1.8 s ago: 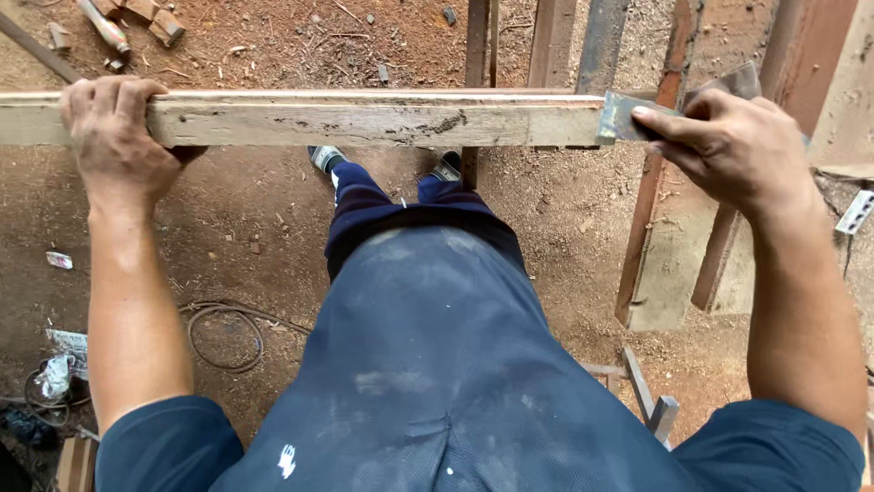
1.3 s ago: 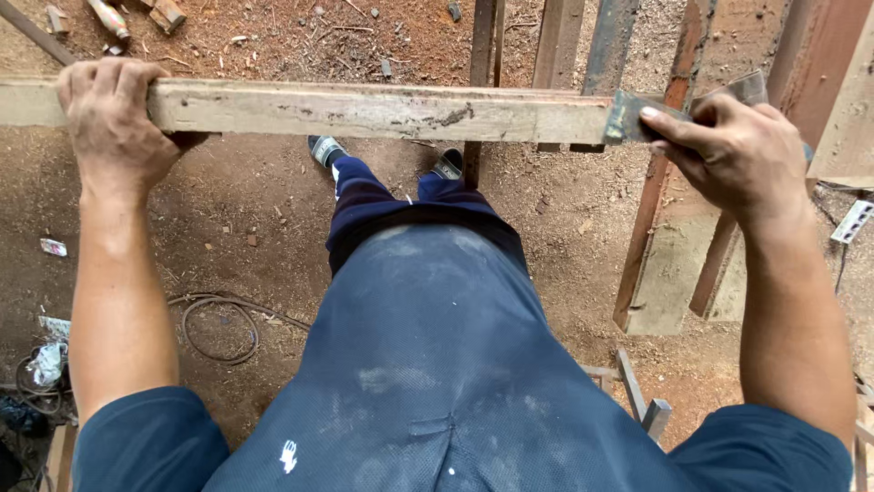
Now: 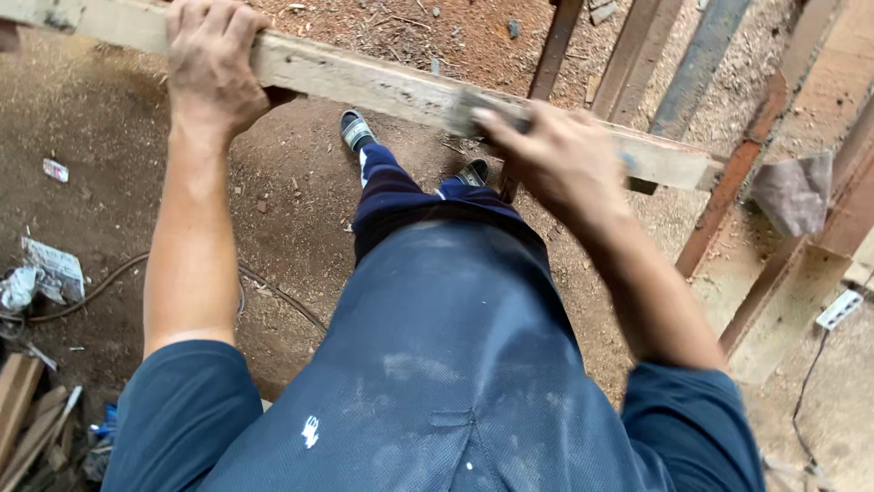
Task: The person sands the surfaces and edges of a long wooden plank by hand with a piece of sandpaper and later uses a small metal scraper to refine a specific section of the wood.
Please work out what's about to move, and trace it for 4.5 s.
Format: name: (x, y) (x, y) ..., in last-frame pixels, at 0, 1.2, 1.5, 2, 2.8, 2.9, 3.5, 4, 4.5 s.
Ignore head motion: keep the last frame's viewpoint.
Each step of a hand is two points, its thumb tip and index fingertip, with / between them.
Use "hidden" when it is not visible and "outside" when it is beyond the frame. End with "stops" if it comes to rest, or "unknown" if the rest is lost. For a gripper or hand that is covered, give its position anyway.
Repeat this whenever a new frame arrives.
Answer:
long wooden plank: (328, 74) (343, 117) (309, 118) (266, 114) (242, 106) (243, 102) (236, 108) (233, 110) (225, 111)
small metal scraper: (492, 116) (341, 135) (323, 134) (288, 127) (239, 119) (233, 115) (304, 125) (208, 112) (236, 122)
left hand: (253, 42)/(252, 41) (297, 109)/(311, 81) (298, 130)/(283, 85) (211, 121)/(196, 67) (99, 79)/(96, 59) (109, 71)/(98, 64) (110, 73)/(112, 63) (114, 73)/(108, 69) (116, 72)/(112, 76)
right hand: (507, 137)/(482, 116) (361, 163)/(341, 135) (342, 165)/(326, 143) (300, 158)/(295, 135) (263, 141)/(233, 121) (260, 138)/(232, 117) (329, 158)/(307, 131) (272, 127)/(204, 102) (268, 161)/(229, 124)

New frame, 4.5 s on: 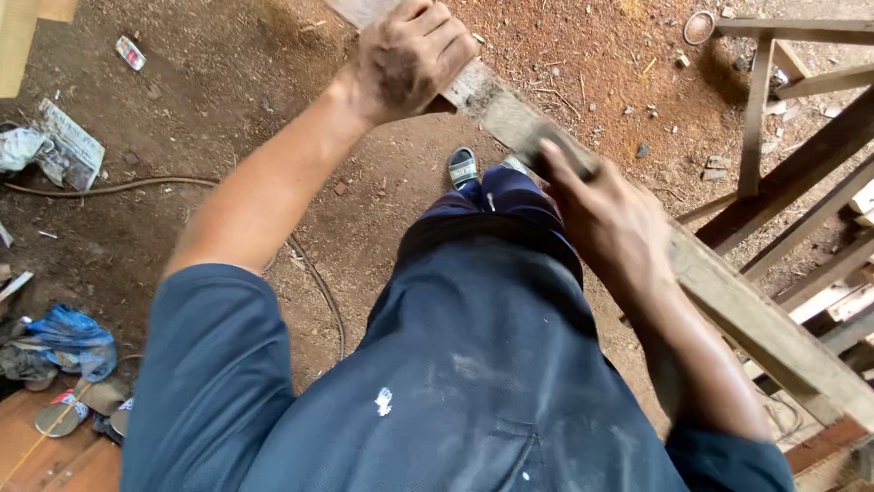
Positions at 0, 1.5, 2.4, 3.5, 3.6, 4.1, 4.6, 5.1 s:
long wooden plank: (526, 130) (474, 135) (420, 95) (545, 182) (547, 176) (561, 159) (555, 205) (570, 198)
small metal scraper: (553, 150) (600, 195) (491, 67) (517, 162) (520, 167) (649, 284) (661, 334) (832, 483)
left hand: (464, 48)/(453, 48) outside outside (464, 154)/(513, 92) (468, 132)/(511, 93) (421, 16)/outside (538, 273)/(596, 223) (561, 253)/(601, 202)
right hand: (554, 196)/(546, 149) (584, 204)/(641, 161) (456, 110)/(535, 53) (524, 192)/(558, 154) (534, 195)/(564, 160) (640, 299)/(669, 276) (638, 325)/(685, 328) (783, 456)/(807, 479)

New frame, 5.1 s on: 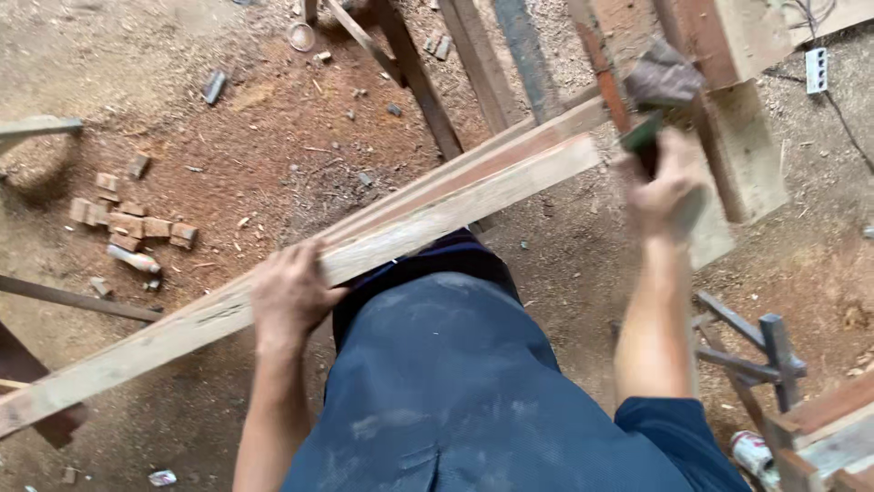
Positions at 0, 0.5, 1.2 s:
long wooden plank: (300, 273) (324, 274) (340, 269)
small metal scraper: (642, 142) (670, 129) (671, 154)
left hand: (353, 290)/(318, 244) (333, 281)/(284, 267) (345, 281)/(296, 284)
right hand: (623, 157)/(661, 138) (646, 141)/(702, 99) (628, 75)/(635, 69)

